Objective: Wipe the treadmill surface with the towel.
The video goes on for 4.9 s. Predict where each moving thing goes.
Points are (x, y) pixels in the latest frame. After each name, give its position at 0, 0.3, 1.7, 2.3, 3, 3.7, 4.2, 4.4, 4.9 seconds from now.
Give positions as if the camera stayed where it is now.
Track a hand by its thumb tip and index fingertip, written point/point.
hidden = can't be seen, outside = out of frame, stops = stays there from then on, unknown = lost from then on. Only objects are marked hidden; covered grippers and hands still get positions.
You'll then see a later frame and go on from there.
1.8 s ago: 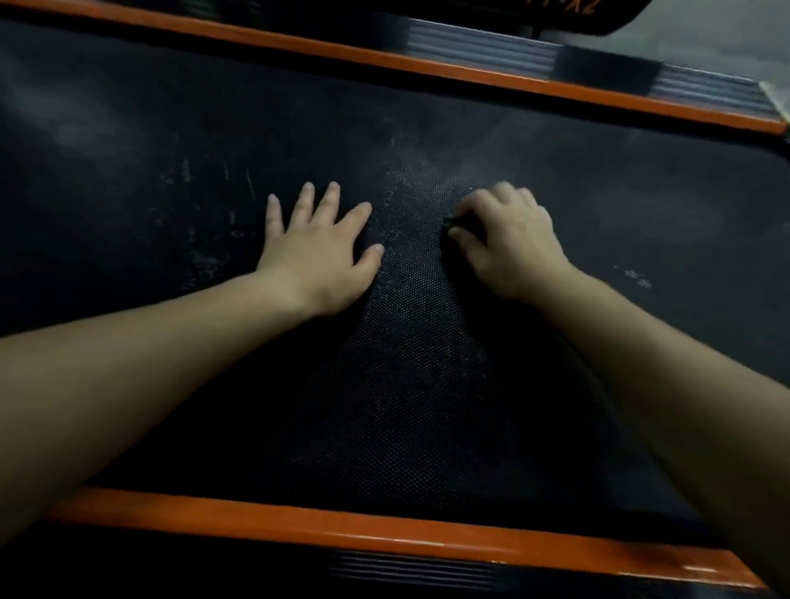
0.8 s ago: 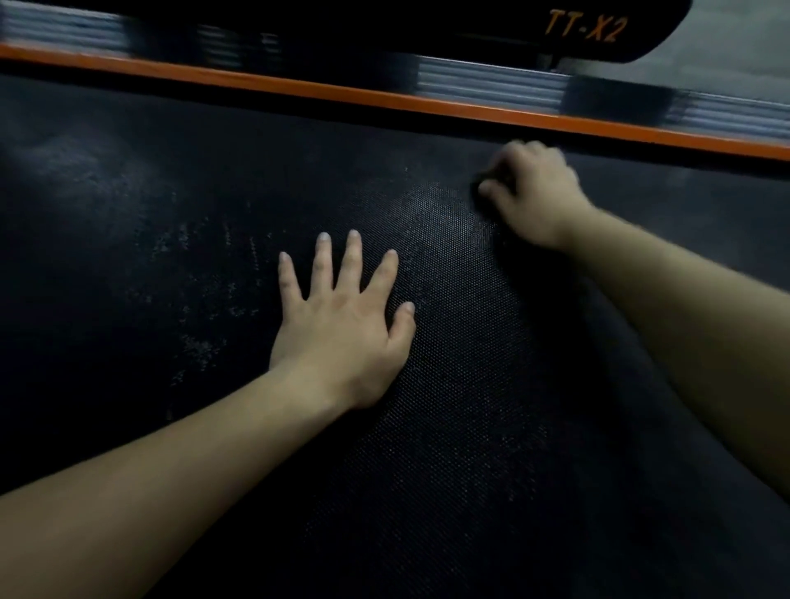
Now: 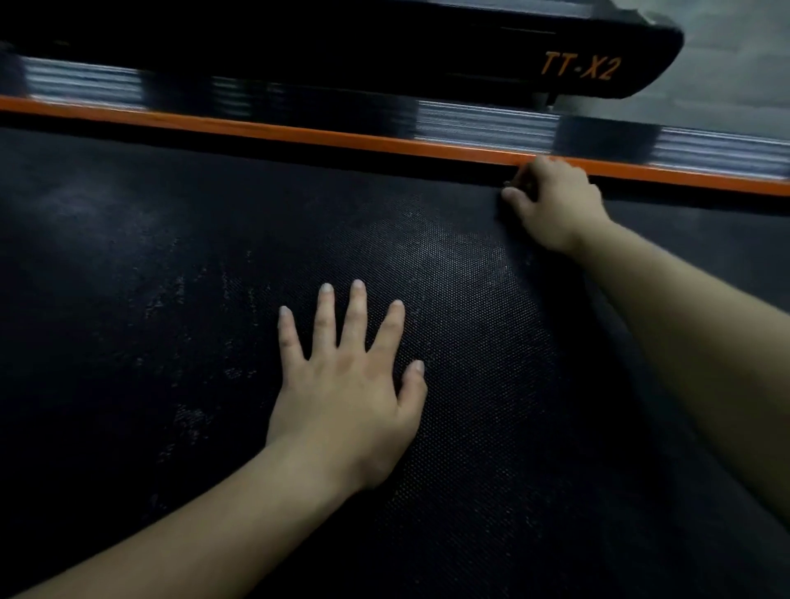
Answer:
small dark towel: (527, 185) (557, 191) (609, 396) (685, 472) outside outside outside outside (774, 526)
left hand: (417, 356)/(396, 285) (418, 358)/(396, 288) (421, 361)/(395, 296) (451, 396)/(416, 323) (516, 482)/(475, 386) (556, 486)/(507, 393) (603, 500)/(542, 403) (605, 503)/(545, 404) (615, 450)/(589, 369)
right hand: (506, 187)/(523, 182) (523, 193)/(538, 192) (581, 390)/(584, 379) (649, 469)/(641, 445) outside outside outside outside/(782, 500) (753, 525)/(724, 489)

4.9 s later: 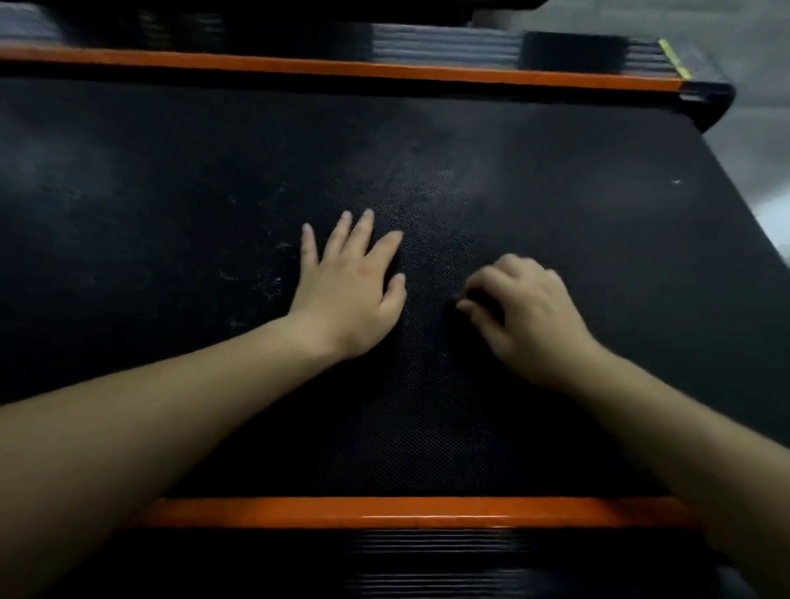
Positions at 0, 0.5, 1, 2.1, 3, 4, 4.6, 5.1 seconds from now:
small dark towel: (486, 303) (482, 226) (482, 123) (484, 109) (526, 118) (551, 207) (585, 324) (628, 352)
left hand: (399, 273)/(393, 224) (402, 205)/(386, 170) (405, 204)/(390, 167) (406, 203)/(389, 166) (410, 204)/(391, 166) (411, 207)/(388, 170) (499, 280)/(475, 233) (505, 297)/(481, 243)
right hand: (464, 298)/(470, 290) (457, 227)/(466, 223) (463, 115)/(477, 114) (471, 103)/(485, 106) (506, 118)/(519, 121) (532, 202)/(543, 199) (565, 327)/(563, 317) (608, 359)/(596, 346)

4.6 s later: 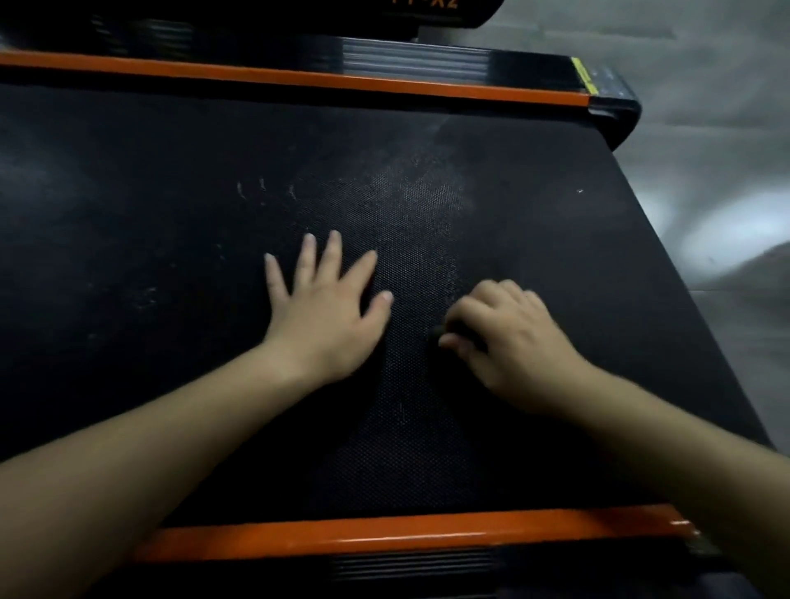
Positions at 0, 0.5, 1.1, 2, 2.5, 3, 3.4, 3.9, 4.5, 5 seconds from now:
small dark towel: (467, 333) (504, 361) (537, 399) (504, 195) (479, 152) (449, 135) (441, 118) (494, 106) (504, 140) (530, 163)
left hand: (385, 289)/(369, 242) (391, 306)/(374, 252) (392, 306)/(373, 256) (418, 251)/(403, 207) (430, 224)/(410, 188) stops
right hand: (442, 337)/(451, 326) (479, 369)/(479, 356) (509, 415)/(505, 399) (481, 192)/(495, 193) (460, 151)/(475, 151) (432, 136)/(445, 134) (427, 116)/(441, 116) (477, 103)/(491, 106) (484, 143)/(499, 146) (510, 160)/(525, 164)

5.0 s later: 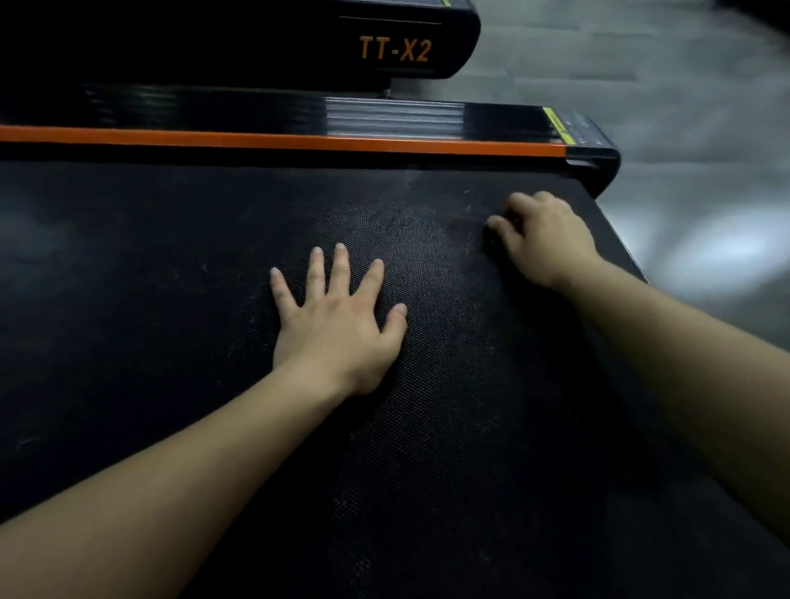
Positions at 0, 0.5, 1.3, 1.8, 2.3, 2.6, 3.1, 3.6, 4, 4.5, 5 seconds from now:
small dark towel: (510, 224) (517, 281) (581, 424) outside (694, 584) (638, 430) (650, 459) (591, 338) (563, 310) (535, 196) (519, 165)
left hand: (401, 302)/(376, 253) (400, 304)/(374, 257) (459, 413)/(435, 341) (459, 414)/(433, 343) (484, 398)/(447, 336) (483, 400)/(448, 333) (497, 405)/(462, 337) (501, 406)/(463, 336) (488, 335)/(460, 284) (509, 295)/(479, 247) (509, 293)/(479, 245)
right hand: (486, 222)/(505, 224) (491, 273)/(511, 274) (561, 425)/(564, 408) outside/(606, 592) outside/(641, 570) (606, 431)/(608, 412) (625, 477)/(617, 451) (568, 336)/(577, 321) (538, 312)/(550, 302) (516, 195)/(529, 190) (505, 161)/(518, 161)

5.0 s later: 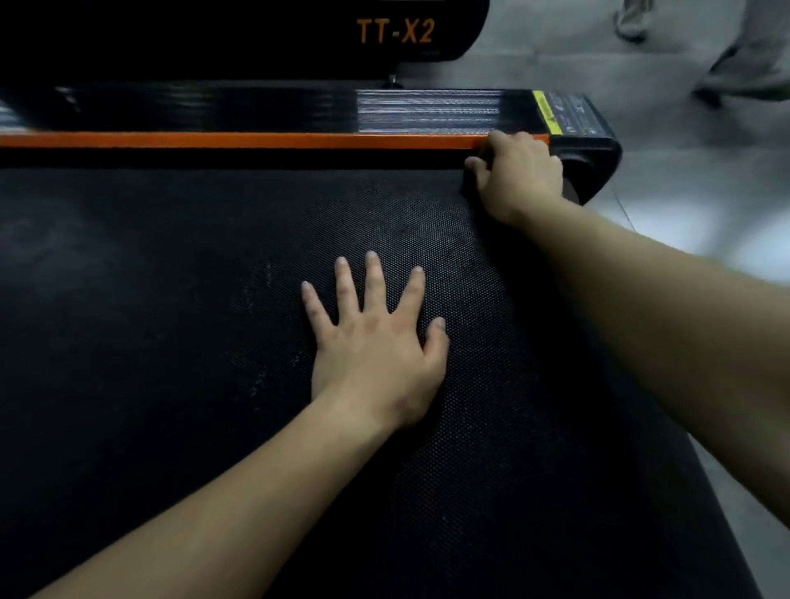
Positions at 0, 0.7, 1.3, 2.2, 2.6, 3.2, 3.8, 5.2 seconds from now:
small dark towel: (484, 161) (545, 159) (574, 246) (629, 358) (697, 504) outside outside hidden
left hand: (439, 314)/(416, 256) (439, 316)/(416, 257) (438, 317)/(416, 261) (449, 330)/(420, 277) (535, 497)/(494, 389) (533, 495)/(494, 393) (597, 519)/(541, 432) outside
right hand: (465, 157)/(485, 155) (518, 157)/(534, 166) (540, 251)/(553, 252) (599, 353)/(598, 342) (664, 513)/(646, 482) outside outside unknown

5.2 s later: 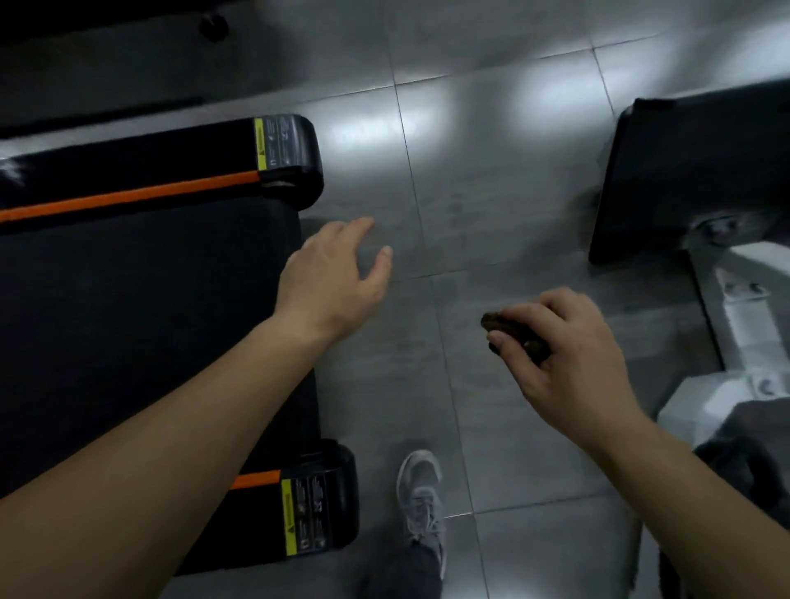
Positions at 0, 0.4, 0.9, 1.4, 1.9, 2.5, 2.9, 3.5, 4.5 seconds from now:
small dark towel: (518, 336) (576, 121) outside outside outside outside outside outside outside
left hand: (386, 247)/(367, 217) (450, 53)/(419, 54) outside outside outside outside outside outside outside
right hand: (500, 332)/(505, 317) (560, 111)/(559, 113) outside outside outside outside outside outside outside

